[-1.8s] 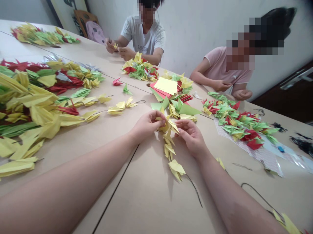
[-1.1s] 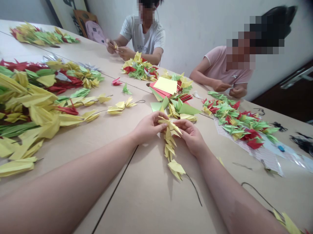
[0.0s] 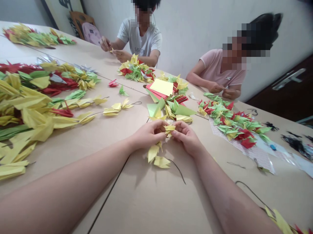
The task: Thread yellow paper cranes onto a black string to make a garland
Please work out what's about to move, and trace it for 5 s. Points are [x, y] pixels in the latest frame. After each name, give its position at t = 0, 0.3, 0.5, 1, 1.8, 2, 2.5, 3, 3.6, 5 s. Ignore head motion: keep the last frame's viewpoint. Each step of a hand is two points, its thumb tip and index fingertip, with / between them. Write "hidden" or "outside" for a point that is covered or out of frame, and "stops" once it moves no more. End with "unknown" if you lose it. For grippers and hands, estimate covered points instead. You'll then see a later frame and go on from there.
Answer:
left hand: [169, 134]/[171, 129] [170, 132]/[171, 128] [171, 137]/[170, 129] [167, 131]/[164, 133] [166, 132]/[166, 132] [166, 130]/[165, 131] [168, 129]/[166, 131] [164, 118]/[163, 127] [167, 131]/[166, 128] [169, 131]/[163, 136]

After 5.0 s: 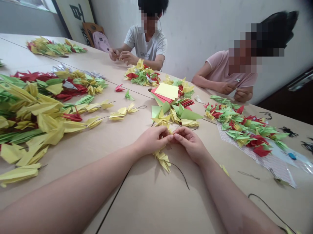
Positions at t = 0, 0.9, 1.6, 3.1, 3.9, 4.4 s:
yellow paper crane garland on black string: [162, 155] [163, 148] [163, 146] stops
left hand: [174, 138]/[168, 142] [171, 131]/[164, 142] [169, 131]/[164, 137] [169, 130]/[168, 133] stops

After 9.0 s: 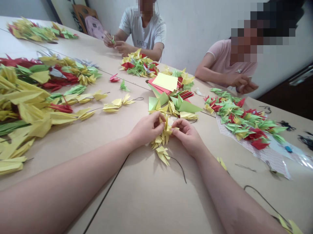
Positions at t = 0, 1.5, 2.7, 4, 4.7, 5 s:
left hand: [164, 124]/[164, 123] [168, 127]/[168, 124] [163, 119]/[164, 118] [164, 120]/[166, 117] [167, 116]/[165, 113] [170, 131]/[167, 120]
right hand: [170, 129]/[173, 128] [173, 127]/[176, 127] [177, 122]/[177, 120] [173, 127]/[175, 122] [179, 121]/[178, 122] [176, 122]/[176, 122]

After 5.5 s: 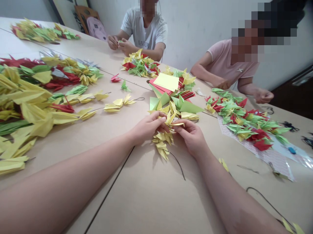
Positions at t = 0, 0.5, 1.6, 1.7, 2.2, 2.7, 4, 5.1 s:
left hand: [166, 118]/[167, 119] [169, 118]/[168, 121] [172, 125]/[171, 123] [172, 125]/[170, 123] [171, 125]/[171, 124] [172, 126]/[171, 125] [171, 122]/[167, 127] [172, 125]/[168, 130]

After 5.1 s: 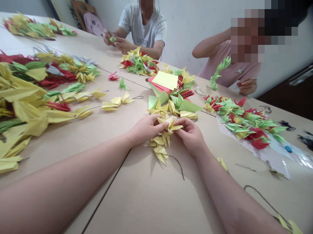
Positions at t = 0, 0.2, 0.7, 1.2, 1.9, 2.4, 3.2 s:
left hand: [171, 123]/[167, 129] [170, 122]/[168, 126] [171, 124]/[168, 126] [174, 129]/[169, 127] [173, 129]/[171, 123] unknown
right hand: [172, 127]/[174, 126] [172, 126]/[175, 124] [170, 126]/[172, 124] [170, 128]/[170, 124] [169, 129]/[169, 124] stops

